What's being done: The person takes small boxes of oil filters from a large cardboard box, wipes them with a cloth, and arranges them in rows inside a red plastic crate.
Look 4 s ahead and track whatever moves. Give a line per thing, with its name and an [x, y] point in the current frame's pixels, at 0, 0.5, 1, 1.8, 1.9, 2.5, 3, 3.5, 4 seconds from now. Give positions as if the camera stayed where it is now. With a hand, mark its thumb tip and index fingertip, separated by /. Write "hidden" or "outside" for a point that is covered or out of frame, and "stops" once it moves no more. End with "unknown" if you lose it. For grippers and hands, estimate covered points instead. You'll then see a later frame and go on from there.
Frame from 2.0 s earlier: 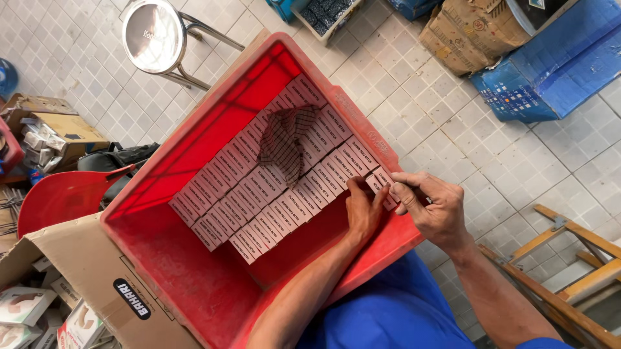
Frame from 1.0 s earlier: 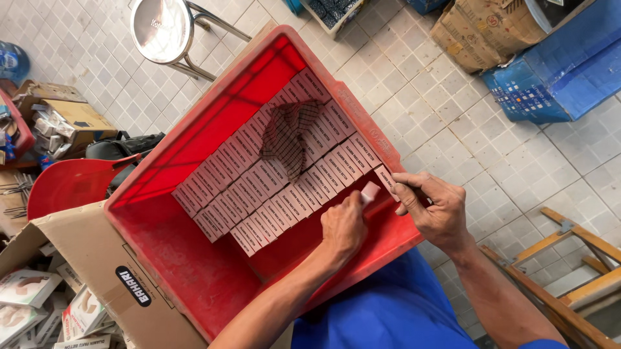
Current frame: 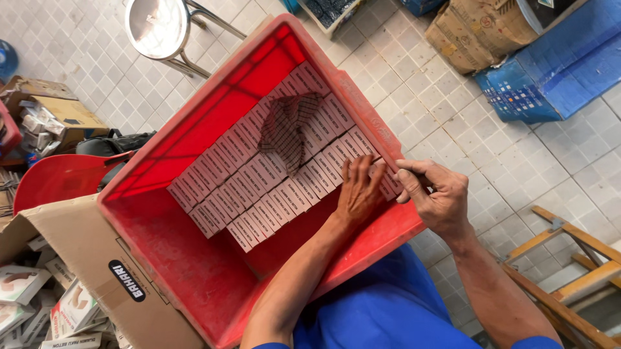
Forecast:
striped checkered cloth: [288, 129] [288, 129] [288, 129] [289, 116] [301, 110] [285, 234] [389, 298] [457, 314] outside
small white product box: hidden hidden hidden outside outside [211, 302] [373, 287] outside outside
left hand: [379, 197]/[386, 171] [392, 186]/[377, 193] [341, 208]/[345, 215] outside outside [180, 319]/[225, 266] [344, 313]/[382, 255] outside/[418, 304] outside/[367, 303]
right hand: [402, 176]/[397, 172] [405, 172]/[400, 168] [341, 195]/[336, 186] [252, 154]/[253, 109] [268, 153]/[267, 105] [298, 275]/[295, 273] outside/[383, 331] outside/[456, 347] outside

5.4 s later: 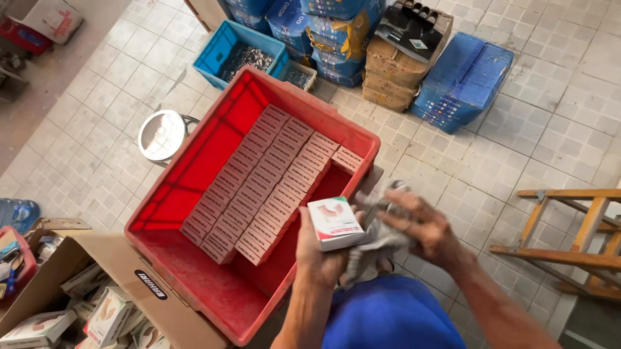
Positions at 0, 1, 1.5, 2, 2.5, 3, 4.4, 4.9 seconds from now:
striped checkered cloth: [380, 231] [327, 227] [270, 131] [260, 146] [260, 146] [260, 146] hidden [258, 165]
small white product box: [336, 223] [305, 253] [265, 239] [290, 207] [344, 181] [346, 178] hidden hidden
left hand: [301, 212]/[341, 207] [292, 232]/[280, 202] [248, 229]/[255, 223] [302, 205]/[307, 201] [358, 168]/[354, 181] [359, 180]/[358, 194] outside outside
right hand: [395, 247]/[380, 223] [303, 236]/[282, 222] [237, 159]/[249, 117] [307, 230]/[271, 191] [348, 151]/[345, 118] [349, 144]/[345, 127] unknown

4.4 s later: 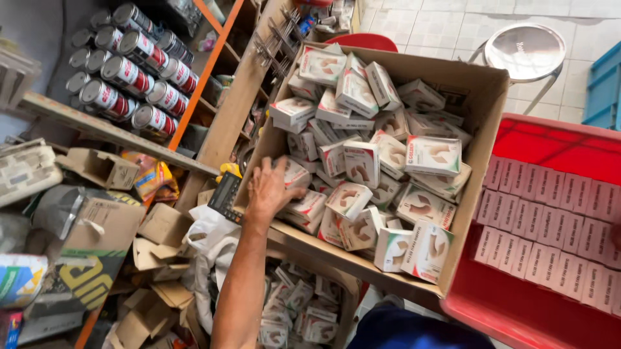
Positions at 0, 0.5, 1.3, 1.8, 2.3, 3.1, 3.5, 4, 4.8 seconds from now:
striped checkered cloth: hidden outside outside outside outside outside outside outside [590, 324]
small white product box: [293, 175] [292, 170] hidden hidden hidden outside outside outside outside
left hand: [306, 196]/[286, 167] [289, 187]/[290, 164] outside outside outside outside outside outside [573, 330]/[558, 306]

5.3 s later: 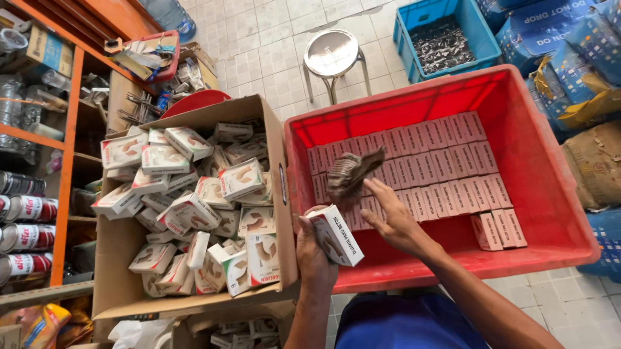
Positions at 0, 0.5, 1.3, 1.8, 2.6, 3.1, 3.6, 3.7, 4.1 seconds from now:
striped checkered cloth: [351, 176] [345, 167] [345, 167] [345, 167] [345, 167] [345, 167] [345, 167] [345, 167] [338, 170]
small white product box: [335, 235] [425, 216] [467, 245] [471, 242] [476, 232] stops
small white product box: hidden hidden hidden hidden hidden [182, 256] [141, 255] [145, 256] [213, 239]
left hand: [302, 225]/[327, 217] [389, 201]/[409, 211] [480, 244]/[464, 244] [486, 253]/[461, 248] [246, 262]/[253, 282] [148, 314]/[165, 321] [140, 271]/[124, 272] [146, 264]/[137, 256] [206, 247]/[199, 224]
right hand: [363, 220]/[366, 185] [436, 234]/[439, 216] [553, 214]/[557, 209] [554, 215]/[553, 212] [324, 227]/[327, 229] [176, 276]/[175, 256] [157, 266]/[152, 248] [161, 283]/[150, 250] [330, 183]/[338, 149]

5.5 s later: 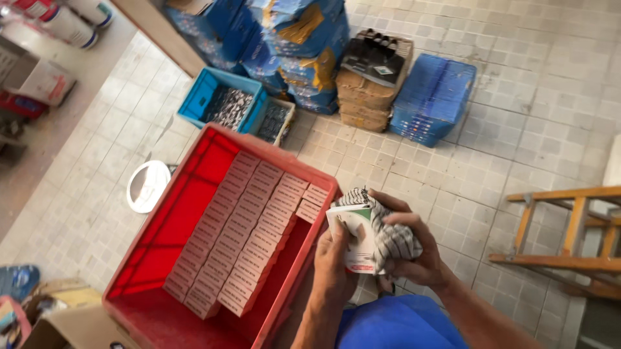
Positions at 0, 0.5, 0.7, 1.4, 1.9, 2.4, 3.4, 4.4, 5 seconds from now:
striped checkered cloth: [386, 229] [435, 261] [422, 245] [330, 278] [334, 276] [320, 297] outside outside outside
small white product box: [353, 238] [394, 283] [390, 265] [297, 249] [307, 258] [308, 304] outside [218, 286] [230, 277]
left hand: [345, 231]/[365, 236] [417, 310]/[419, 288] [400, 278]/[390, 242] [300, 266]/[339, 237] [304, 269]/[300, 236] [297, 297]/[333, 265] outside [221, 292]/[205, 274] [231, 280]/[216, 264]
right hand: [387, 267]/[385, 230] [426, 305]/[401, 250] [400, 247]/[422, 234] [337, 320]/[327, 284] [331, 303]/[322, 261] [320, 319]/[312, 274] outside [232, 270]/[218, 266] [235, 250]/[229, 244]

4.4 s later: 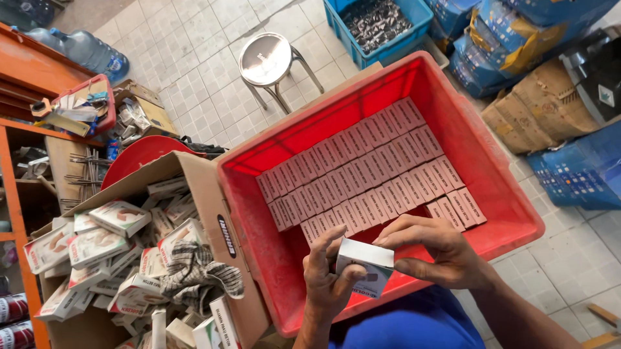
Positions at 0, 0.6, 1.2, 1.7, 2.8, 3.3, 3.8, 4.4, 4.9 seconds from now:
small white product box: [364, 268] [375, 263] [352, 265] [350, 272] [355, 268] [358, 285] [369, 324] [372, 325] [388, 269]
left hand: [363, 274]/[344, 235] [378, 269]/[361, 234] [362, 280]/[340, 257] [360, 285]/[337, 263] [370, 279]/[352, 267] [370, 287]/[356, 268] [384, 320]/[368, 298] [383, 318]/[372, 301] [401, 294]/[383, 252]
right hand: [396, 269]/[381, 253] [405, 246]/[399, 234] [380, 264]/[375, 252] [372, 272]/[381, 272] [377, 261]/[380, 267] [376, 267]/[385, 270] [378, 300]/[387, 304] [386, 314]/[377, 303] [410, 259]/[411, 247]

